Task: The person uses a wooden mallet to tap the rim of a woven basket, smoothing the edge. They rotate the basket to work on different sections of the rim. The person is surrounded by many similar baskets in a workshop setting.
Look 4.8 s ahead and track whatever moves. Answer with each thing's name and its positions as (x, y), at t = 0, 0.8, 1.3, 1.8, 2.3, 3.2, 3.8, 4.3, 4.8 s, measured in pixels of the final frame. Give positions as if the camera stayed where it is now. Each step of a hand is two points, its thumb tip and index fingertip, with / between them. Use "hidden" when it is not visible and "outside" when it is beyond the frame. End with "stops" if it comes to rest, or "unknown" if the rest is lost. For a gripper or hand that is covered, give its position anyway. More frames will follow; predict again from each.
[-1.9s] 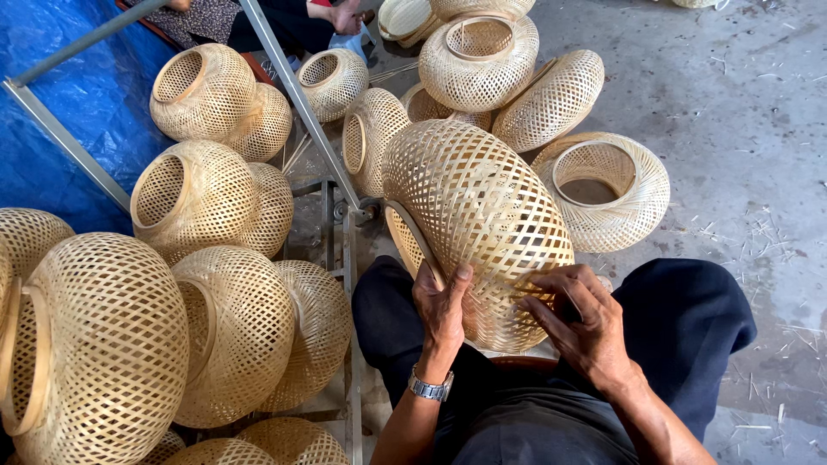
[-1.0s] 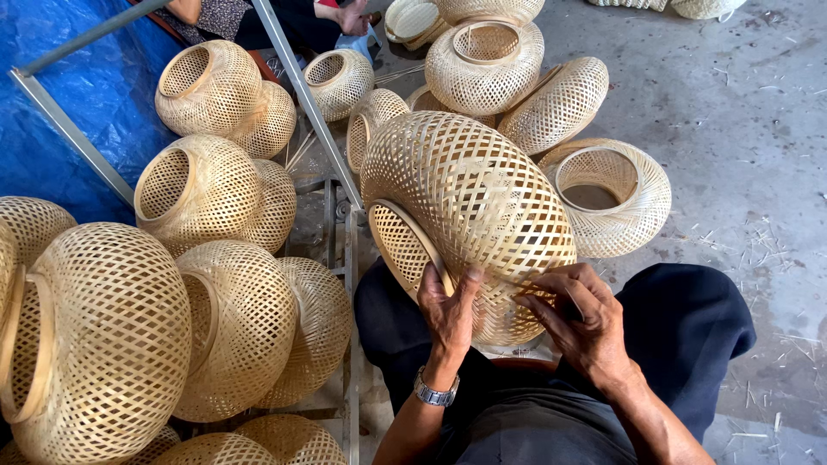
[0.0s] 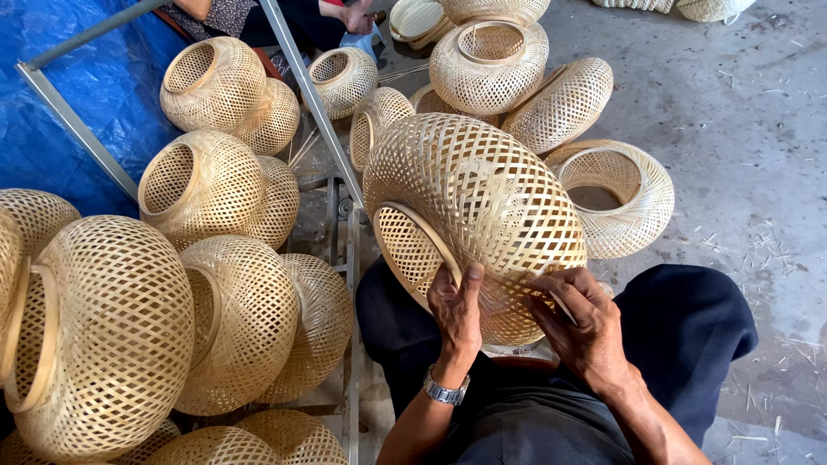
round woven bamboo basket: (474, 226) (502, 220) (500, 219) (492, 213) (492, 215) (501, 218) stops
knife with wooden handle: (561, 306) (641, 307) (632, 307) (599, 291) (593, 291) (630, 291) (595, 283) (627, 292) (611, 294)
left hand: (477, 272)/(473, 256) (460, 247)/(463, 236) (471, 240)/(471, 226) (488, 253)/(479, 248) (489, 254)/(477, 252) (455, 243)/(460, 230) (452, 243)/(462, 235) (439, 243)/(452, 235) (449, 244)/(453, 239)
right hand: (531, 310)/(532, 282) (600, 284)/(609, 263) (592, 289)/(600, 265) (556, 287)/(568, 258) (552, 289)/(562, 258) (581, 279)/(588, 262) (550, 287)/(560, 262) (587, 273)/(594, 251) (570, 278)/(574, 266)

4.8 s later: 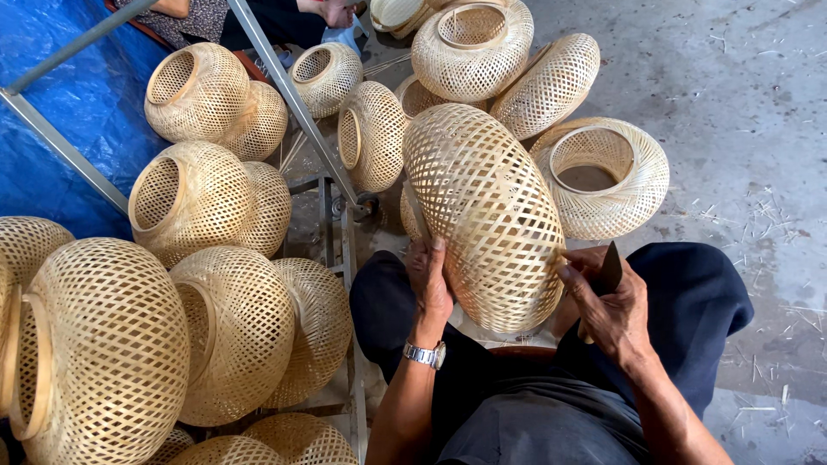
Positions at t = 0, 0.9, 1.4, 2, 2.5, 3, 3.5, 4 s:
round woven bamboo basket: (485, 220) (514, 220) (518, 235) (519, 234) (523, 237) (524, 230) (518, 223) (517, 221)
knife with wooden handle: (603, 285) (586, 259) (586, 279) (588, 287) (589, 291) (582, 286) (567, 277) (571, 278)
left hand: (437, 245)/(441, 238) (475, 215)/(480, 225) (488, 215)/(495, 227) (509, 215)/(510, 228) (518, 213)/(519, 226) (529, 208)/(527, 223) (530, 206)/(522, 223) (531, 203)/(510, 228)
right hand: (562, 272)/(565, 259) (570, 268)/(561, 242) (570, 291)/(557, 258) (576, 300)/(561, 263) (577, 303)/(566, 264) (564, 297)/(554, 259) (555, 290)/(552, 256) (553, 288)/(536, 256)

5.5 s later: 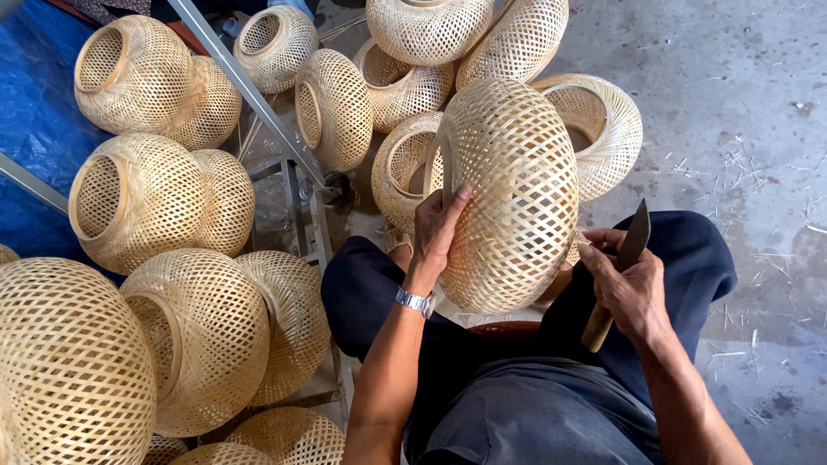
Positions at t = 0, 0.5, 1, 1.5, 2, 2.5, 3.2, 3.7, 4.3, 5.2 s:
round woven bamboo basket: (504, 196) (497, 192) (490, 187) (492, 188) (497, 206) (497, 209) (499, 210) (505, 205) (493, 161) (476, 177)
knife with wooden handle: (618, 274) (604, 268) (586, 255) (584, 260) (573, 253) (589, 258) (585, 264) (577, 257) (607, 256) (580, 242)
left hand: (462, 191)/(468, 203) (437, 204)/(453, 198) (445, 225)/(452, 219) (448, 226)/(454, 222) (451, 209)/(456, 217) (452, 204)/(460, 208) (456, 209)/(463, 214) (460, 214)/(461, 220) (419, 187)/(437, 190) (421, 181)/(432, 187)
right hand: (586, 249)/(585, 237) (557, 252)/(569, 234) (534, 257)/(547, 235) (533, 264)/(539, 243) (562, 262)/(541, 232) (560, 279)/(532, 231) (570, 283)/(540, 254) (558, 275)/(543, 240) (575, 245)/(573, 200) (526, 253)/(536, 222)

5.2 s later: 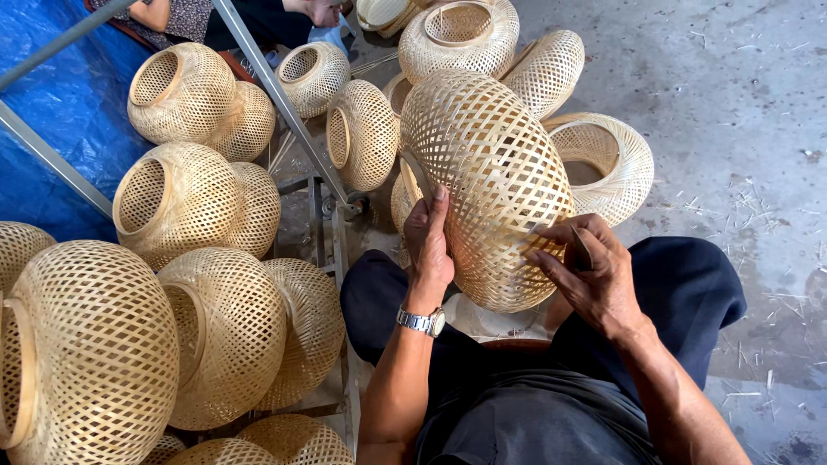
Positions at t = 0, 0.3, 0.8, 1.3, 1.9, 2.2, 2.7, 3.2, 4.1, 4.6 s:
round woven bamboo basket: (488, 190) (486, 193) (491, 196) (486, 195) (485, 201) (484, 207) (485, 216) (487, 217) (481, 215) (489, 219)
knife with wooden handle: (583, 252) (595, 248) (564, 255) (581, 254) (588, 261) (584, 261) (570, 262) (571, 272) (592, 286) (597, 281)
left hand: (438, 192)/(447, 199) (433, 198)/(445, 193) (436, 199)/(449, 196) (430, 208)/(445, 197) (426, 214)/(441, 204) (429, 217)/(445, 209) (433, 230)/(446, 227) (430, 229)/(446, 226) (421, 229)/(436, 220) (426, 218)/(443, 215)
right hand: (532, 261)/(542, 233) (548, 257)/(556, 228) (538, 269)/(537, 239) (533, 265)/(545, 236) (541, 265)/(552, 241) (535, 271)/(546, 243) (524, 278)/(534, 247) (525, 283)/(538, 252) (552, 271)/(562, 255) (556, 267)/(561, 255)

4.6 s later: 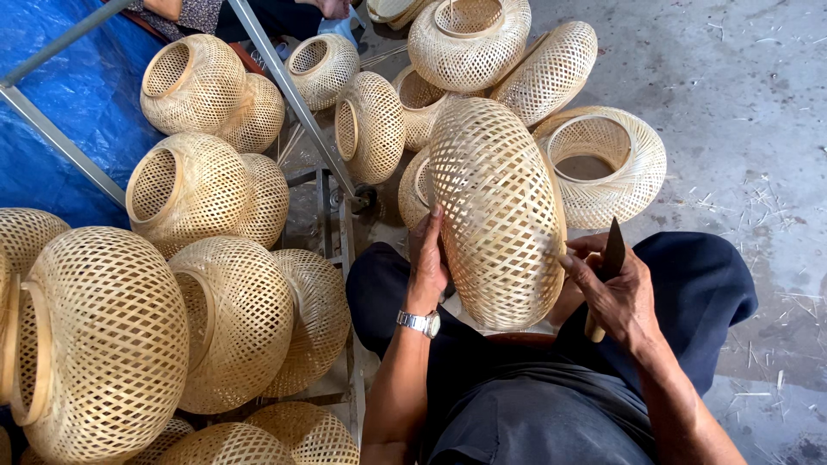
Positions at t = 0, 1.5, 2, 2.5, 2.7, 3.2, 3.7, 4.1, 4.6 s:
round woven bamboo basket: (498, 213) (483, 194) (510, 227) (511, 233) (509, 223) (497, 219) (495, 222) (498, 222) (513, 142)
knife with wooden handle: (606, 276) (595, 267) (571, 265) (566, 260) (630, 260) (578, 269) (576, 273) (573, 276) (592, 317)
left hand: (434, 211)/(451, 209) (452, 216)/(448, 227) (472, 222)/(477, 228) (471, 222)/(481, 227) (464, 214)/(469, 227) (495, 237)/(487, 213) (495, 238)/(488, 214) (498, 243)/(491, 216) (424, 178)/(447, 191)
right hand: (564, 261)/(570, 250) (552, 273)/(555, 244) (544, 287)/(538, 254) (547, 283)/(541, 245) (578, 252)/(591, 230) (556, 287)/(554, 251) (538, 289)/(532, 253) (536, 291)/(529, 251) (619, 247)/(579, 254)

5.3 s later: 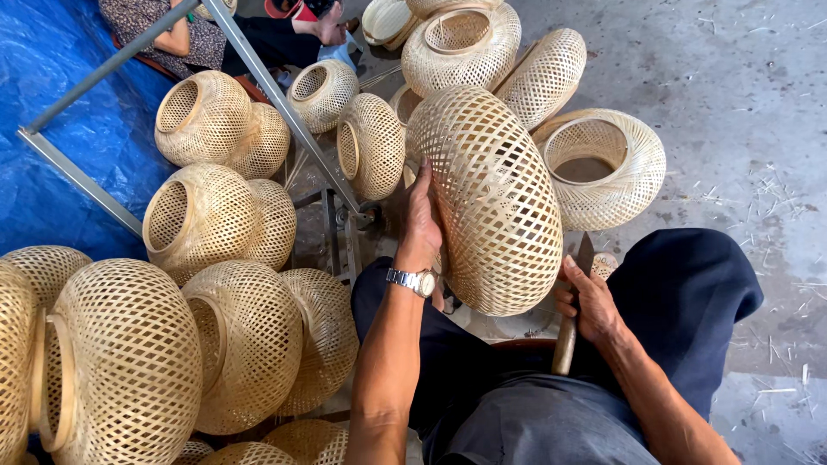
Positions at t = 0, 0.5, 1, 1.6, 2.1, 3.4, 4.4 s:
round woven bamboo basket: (485, 200) (479, 208) (480, 216) (477, 219) (474, 218) (474, 218) (476, 226)
knife with wooden handle: (572, 304) (599, 288) (572, 305) (566, 320) (609, 319) (577, 316) (569, 261)
left hand: (421, 163)/(438, 157) (407, 171)/(425, 162) (409, 184)/(423, 174) (403, 199)/(423, 191) (399, 203)/(420, 190) (402, 224)/(421, 205) (440, 232)/(444, 218)
right hand: (572, 260)/(557, 266) (583, 256)/(574, 248) (539, 290)/(526, 253) (536, 306)/(526, 249) (602, 274)/(577, 266) (554, 295)/(534, 255) (527, 278)/(536, 250)

